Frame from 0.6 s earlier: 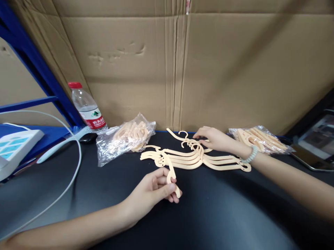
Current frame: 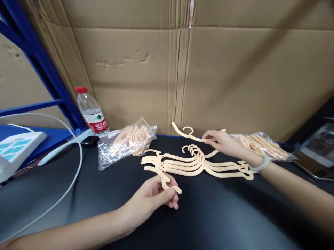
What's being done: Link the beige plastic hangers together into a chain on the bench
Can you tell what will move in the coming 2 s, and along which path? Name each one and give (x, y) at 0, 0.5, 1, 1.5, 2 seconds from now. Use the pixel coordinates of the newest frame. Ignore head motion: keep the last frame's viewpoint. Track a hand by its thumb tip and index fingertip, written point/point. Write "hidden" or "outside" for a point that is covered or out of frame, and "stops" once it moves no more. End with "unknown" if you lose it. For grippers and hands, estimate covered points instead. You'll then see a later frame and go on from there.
small beige hanger end piece: (162, 175) (156, 169) (152, 162) (154, 164) (145, 165)
beige plastic hanger with hook: (191, 138) (209, 154) (216, 161) (219, 171) (212, 171)
left hand: (179, 189)/(175, 190) (173, 177)/(169, 180) (166, 173)/(166, 174) (168, 183)/(162, 183) (166, 176)/(156, 178)
right hand: (206, 140)/(204, 142) (232, 164)/(224, 161) (233, 171)/(222, 164) (233, 177)/(223, 172) (230, 186)/(220, 176)

